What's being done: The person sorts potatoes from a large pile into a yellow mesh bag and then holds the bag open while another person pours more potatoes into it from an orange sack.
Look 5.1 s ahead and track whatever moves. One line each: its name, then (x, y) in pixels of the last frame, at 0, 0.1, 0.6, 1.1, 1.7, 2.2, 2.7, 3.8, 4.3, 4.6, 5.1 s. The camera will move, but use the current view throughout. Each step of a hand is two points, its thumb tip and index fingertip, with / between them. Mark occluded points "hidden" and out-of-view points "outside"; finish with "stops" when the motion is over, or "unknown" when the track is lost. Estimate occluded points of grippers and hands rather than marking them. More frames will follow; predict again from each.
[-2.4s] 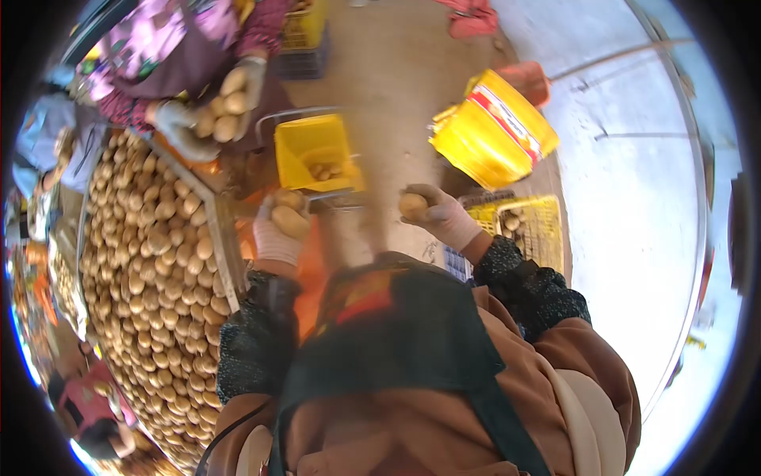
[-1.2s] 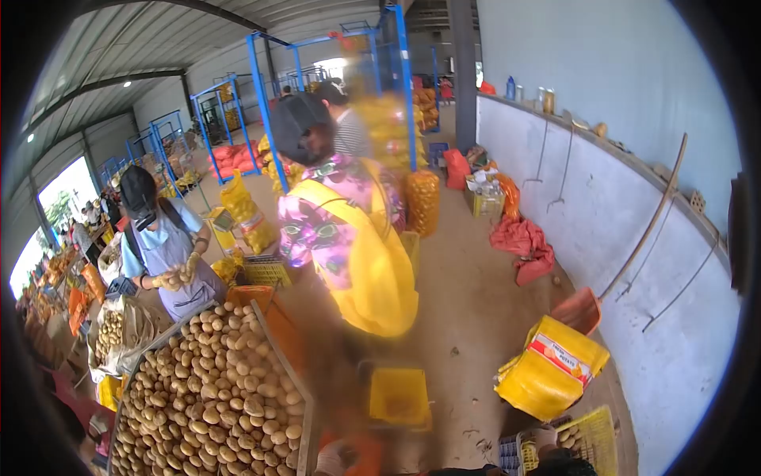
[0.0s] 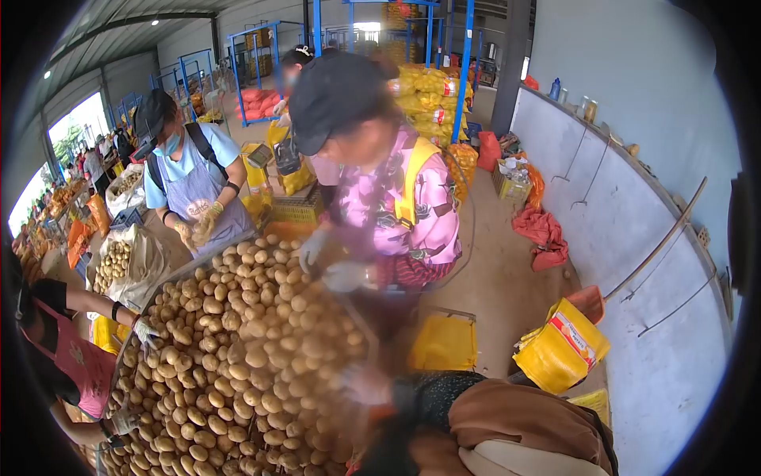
handful of potatoes: hidden hidden hidden hidden hidden hidden outside outside (313, 470) outside (304, 475)
left hand: (269, 473)/(259, 466) outside/(263, 469) (286, 467)/(275, 462) (284, 415)/(266, 403) (253, 429)/(243, 435) (239, 440)/(233, 432) outside/(267, 470) outside/(280, 471) outside/(295, 460) outside/(285, 465) outside/(289, 460)
right hand: (348, 394)/(338, 376) (352, 395)/(341, 377) (378, 392)/(362, 375) (385, 387)/(367, 369) (281, 425)/(266, 413) (288, 429)/(276, 416) (278, 442)/(271, 433) (276, 395)/(263, 396) (276, 404)/(270, 394) (254, 396)/(256, 402) (274, 417)/(258, 420)

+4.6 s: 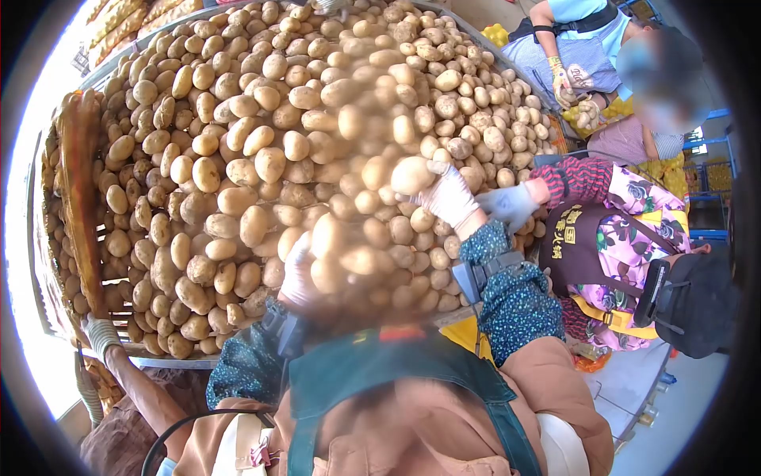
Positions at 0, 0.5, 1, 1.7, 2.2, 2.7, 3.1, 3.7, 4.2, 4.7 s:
handful of potatoes: (341, 253) (346, 257) (352, 250) (474, 304) (509, 329) hidden hidden hidden hidden hidden
pair of potatoes: (411, 176) (419, 199) (427, 226) (482, 337) (496, 370) (498, 359) (478, 347) (480, 346) (484, 335) hidden
left hand: (300, 234)/(342, 224) (312, 233)/(353, 227) (322, 217)/(367, 221) (481, 278)/(489, 293) (520, 325)/(510, 324) (501, 349)/(508, 336) (447, 325)/(447, 300) (441, 327)/(442, 320) (438, 326)/(445, 298) (418, 299)/(425, 287)
right hand: (428, 160)/(413, 162) (388, 183)/(370, 163) (441, 201)/(414, 206) (495, 326)/(482, 318) (512, 366)/(503, 354) (512, 352)/(503, 342) (493, 338)/(481, 335) (497, 332)/(488, 333) (494, 323)/(487, 321) (486, 319)/(484, 312)

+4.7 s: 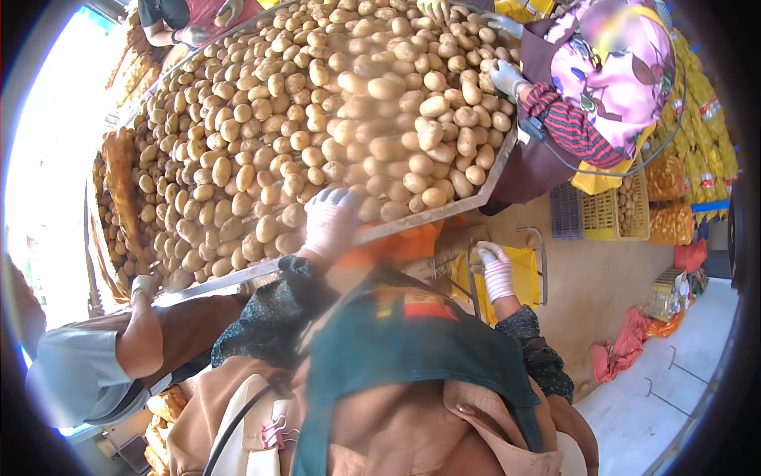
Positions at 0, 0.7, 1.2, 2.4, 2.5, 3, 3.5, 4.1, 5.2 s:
handful of potatoes: hidden (322, 173) (280, 193) (295, 180) (292, 171) (297, 178) (288, 168) (292, 164) (285, 177)
left hand: (355, 210)/(357, 196) (327, 190)/(328, 156) (263, 174)/(282, 171) (280, 166)/(310, 161) (278, 156)/(308, 151) (279, 170)/(309, 164) (273, 152)/(306, 154) (276, 148)/(306, 149) (265, 148)/(306, 153)
right hand: (480, 250)/(478, 243) (381, 152)/(395, 125) (289, 169)/(297, 142) (367, 125)/(376, 127) (372, 117)/(383, 120) (358, 134)/(362, 123) (389, 126)/(407, 122) (373, 119)/(380, 120) (383, 105)/(379, 86)

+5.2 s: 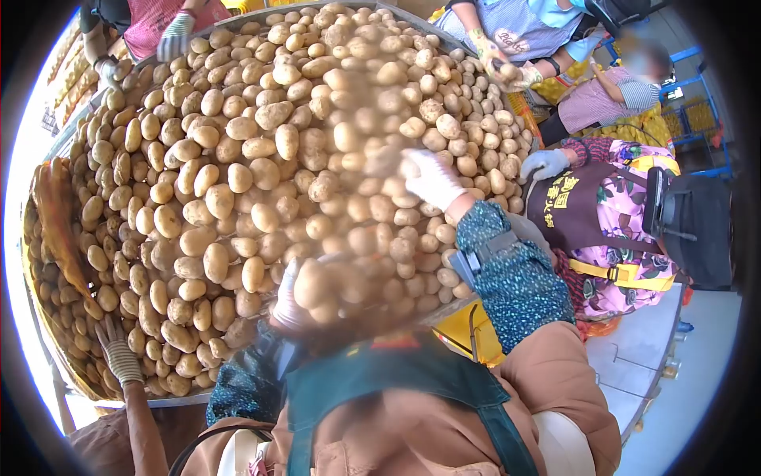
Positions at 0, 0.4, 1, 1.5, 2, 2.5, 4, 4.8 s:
handful of potatoes: (327, 289) (321, 289) (316, 292) (324, 294) (359, 296) (469, 309) (446, 316) hidden
pair of potatoes: hidden (422, 168) (407, 159) (411, 167) (457, 262) (510, 311) (512, 352) (515, 343)
left hand: (293, 250)/(345, 254) (293, 256)/(342, 255) (300, 267)/(334, 265) (288, 262)/(339, 261) (333, 255)/(387, 257) (472, 271)/(487, 292) (455, 304)/(448, 304) (475, 318)/(463, 309)
right hand: (408, 179)/(404, 153) (429, 151)/(418, 151) (404, 173)/(408, 167) (403, 173)/(407, 156) (484, 235)/(442, 246) (497, 327)/(523, 306) (519, 356)/(515, 340) (526, 333)/(516, 329)

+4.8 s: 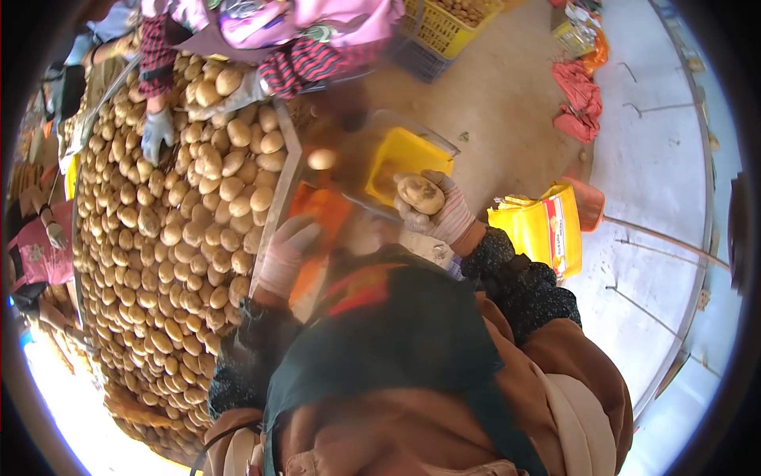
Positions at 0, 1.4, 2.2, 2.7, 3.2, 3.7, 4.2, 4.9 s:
pair of potatoes: (420, 194) (408, 219) hidden hidden hidden hidden hidden hidden
potato: hidden hidden hidden hidden hidden hidden (208, 152) (205, 242)
left hand: (312, 226)/(317, 217) (292, 247)/(281, 230) (228, 238)/(210, 217) (189, 258)/(166, 249) (187, 258)/(173, 248) (198, 249)/(203, 237) (186, 257)/(200, 244) (184, 264)/(194, 235)
right hand: (429, 168)/(399, 180) (402, 195)/(396, 200) (264, 194)/(276, 136) (248, 180)/(242, 147) (200, 191)/(196, 181) (225, 186)/(224, 166) (224, 152)/(217, 140) (216, 253)/(203, 230)

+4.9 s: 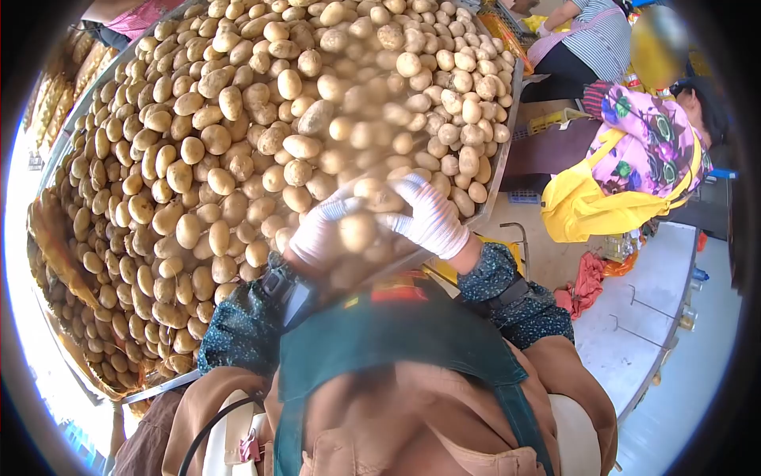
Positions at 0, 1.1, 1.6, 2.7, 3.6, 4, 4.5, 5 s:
handful of potatoes: (358, 231) (304, 179) (339, 226) (319, 242) (303, 272) (292, 272) (303, 260) (391, 259)
pair of potatoes: hidden hidden hidden hidden hidden hidden (365, 180) (433, 229)
left hand: (360, 199)/(381, 180) (276, 154)/(307, 147) (310, 200)/(344, 197) (283, 217)/(324, 212) (263, 255)/(307, 239) (249, 254)/(296, 244) (261, 239)/(300, 229) (362, 226)/(400, 222)
right hand: (381, 214)/(388, 183) (425, 187)/(439, 177) (366, 233)/(367, 195) (381, 180)/(381, 168) (328, 201)/(322, 191) (338, 187)/(340, 187) (365, 204)/(361, 164) (427, 252)/(435, 206)

